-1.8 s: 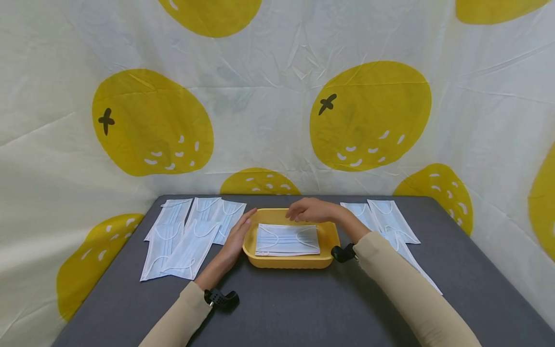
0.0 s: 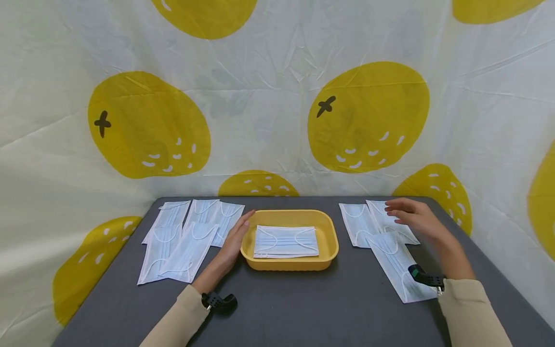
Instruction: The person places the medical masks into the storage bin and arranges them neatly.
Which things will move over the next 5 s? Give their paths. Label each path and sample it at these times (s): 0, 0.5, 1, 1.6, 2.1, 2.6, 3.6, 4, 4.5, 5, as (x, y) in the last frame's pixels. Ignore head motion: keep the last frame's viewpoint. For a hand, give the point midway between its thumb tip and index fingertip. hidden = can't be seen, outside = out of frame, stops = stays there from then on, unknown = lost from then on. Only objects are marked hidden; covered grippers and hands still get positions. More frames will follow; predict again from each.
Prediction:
light blue medical mask: (389, 221) (389, 221) (389, 221) (389, 221) (391, 221) (397, 222) (406, 218) (414, 212) (416, 202) (409, 196)
right hand: (395, 209) (412, 213) (415, 218) (416, 219) (417, 228) (418, 228) (419, 221) (424, 214) (426, 202) (420, 196)

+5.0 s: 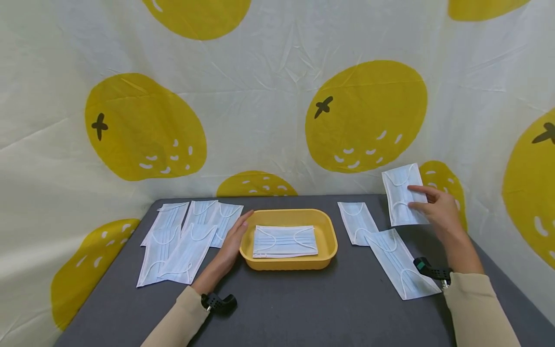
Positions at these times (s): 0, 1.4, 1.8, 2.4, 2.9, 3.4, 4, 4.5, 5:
light blue medical mask: (406, 195) (391, 189) (385, 189) (380, 186) (374, 187) (371, 188) stops
right hand: (416, 194) (401, 187) (396, 190) (390, 188) (385, 190) (382, 191) (378, 192) stops

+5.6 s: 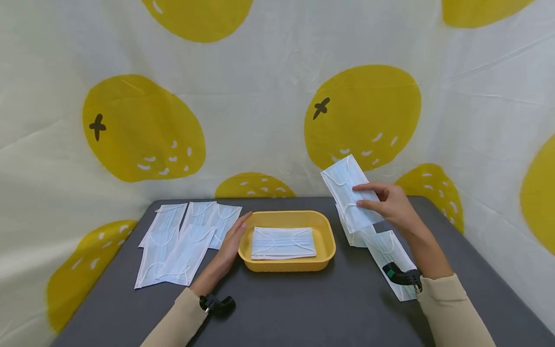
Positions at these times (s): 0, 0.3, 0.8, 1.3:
light blue medical mask: (351, 194) (347, 196) (327, 200) (303, 204)
right hand: (361, 197) (355, 199) (335, 204) (314, 206)

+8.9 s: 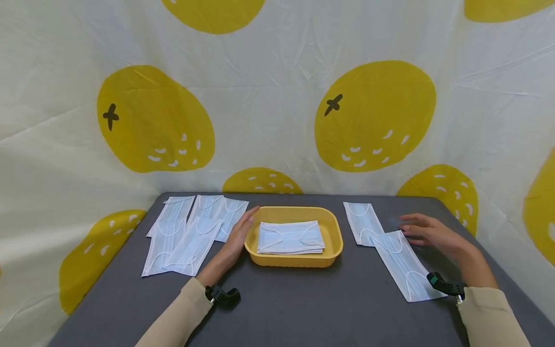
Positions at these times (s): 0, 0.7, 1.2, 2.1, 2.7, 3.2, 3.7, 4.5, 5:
light blue medical mask: (407, 264) (407, 262) (408, 260) (410, 256) (408, 251) (410, 246) (410, 242) (409, 234) (395, 225)
right hand: (409, 225) (415, 239) unknown

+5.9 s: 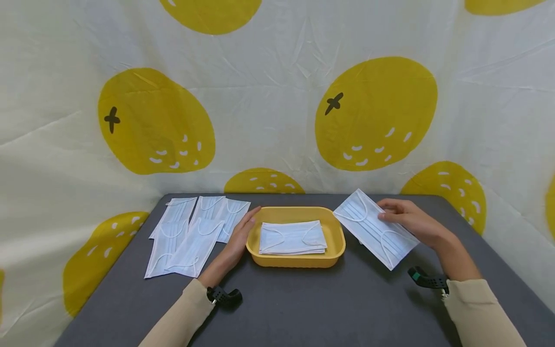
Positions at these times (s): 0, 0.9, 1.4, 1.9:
light blue medical mask: (376, 228) (344, 208) (322, 209) (305, 214)
right hand: (382, 214) (345, 190) (321, 194) (307, 201)

